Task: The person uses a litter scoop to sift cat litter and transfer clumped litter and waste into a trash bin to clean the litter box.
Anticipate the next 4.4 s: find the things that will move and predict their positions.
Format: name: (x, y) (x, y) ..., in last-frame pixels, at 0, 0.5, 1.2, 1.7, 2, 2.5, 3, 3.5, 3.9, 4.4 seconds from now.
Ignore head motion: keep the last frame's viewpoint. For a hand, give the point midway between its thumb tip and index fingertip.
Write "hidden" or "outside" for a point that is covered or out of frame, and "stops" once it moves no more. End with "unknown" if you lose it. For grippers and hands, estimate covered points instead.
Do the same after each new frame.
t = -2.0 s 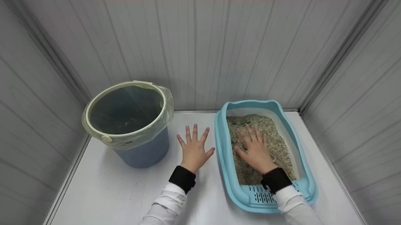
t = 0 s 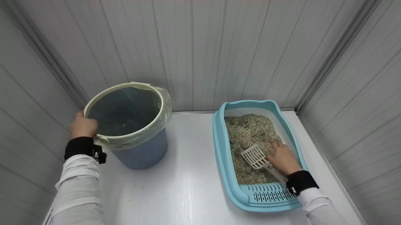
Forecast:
blue trash bin with bag liner: hidden (129, 125) (136, 126) (141, 129) (145, 131) (153, 135) (163, 140) (170, 144) stops

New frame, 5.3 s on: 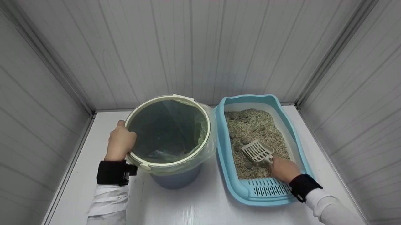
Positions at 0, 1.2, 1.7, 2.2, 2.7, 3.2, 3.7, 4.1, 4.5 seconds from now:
white slotted litter scoop: (261, 154) (279, 166) (266, 167) (259, 167) (254, 160) (252, 154) (254, 149) (255, 144) (259, 141)
right hand: (269, 162) (290, 167) (275, 171) (265, 174) (257, 168) (255, 163) (261, 161) (262, 159) (264, 159)

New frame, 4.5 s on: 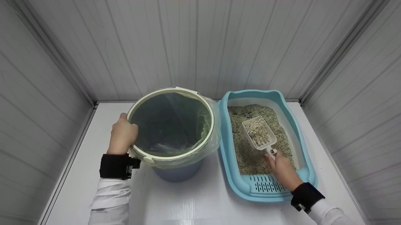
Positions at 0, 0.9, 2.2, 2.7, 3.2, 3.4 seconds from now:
white slotted litter scoop: (262, 137) (268, 135) (266, 139) (267, 140) (263, 128) (259, 116)
gray litter clumps: hidden hidden (261, 147) (265, 141) (268, 129) (263, 116)
right hand: (266, 155) (269, 153) (274, 157) (273, 155) (272, 143) (271, 132)

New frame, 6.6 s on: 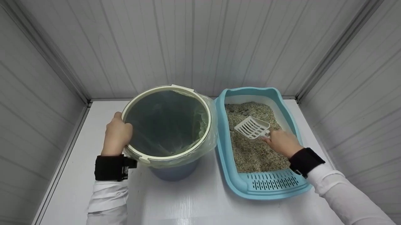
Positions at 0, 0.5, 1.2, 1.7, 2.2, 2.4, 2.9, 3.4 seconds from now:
white slotted litter scoop: hidden (259, 139) (255, 133) (249, 132) (244, 132) (243, 131) (246, 124) (250, 118)
gray litter clumps: hidden hidden hidden hidden hidden (239, 126) (244, 120) (249, 113)

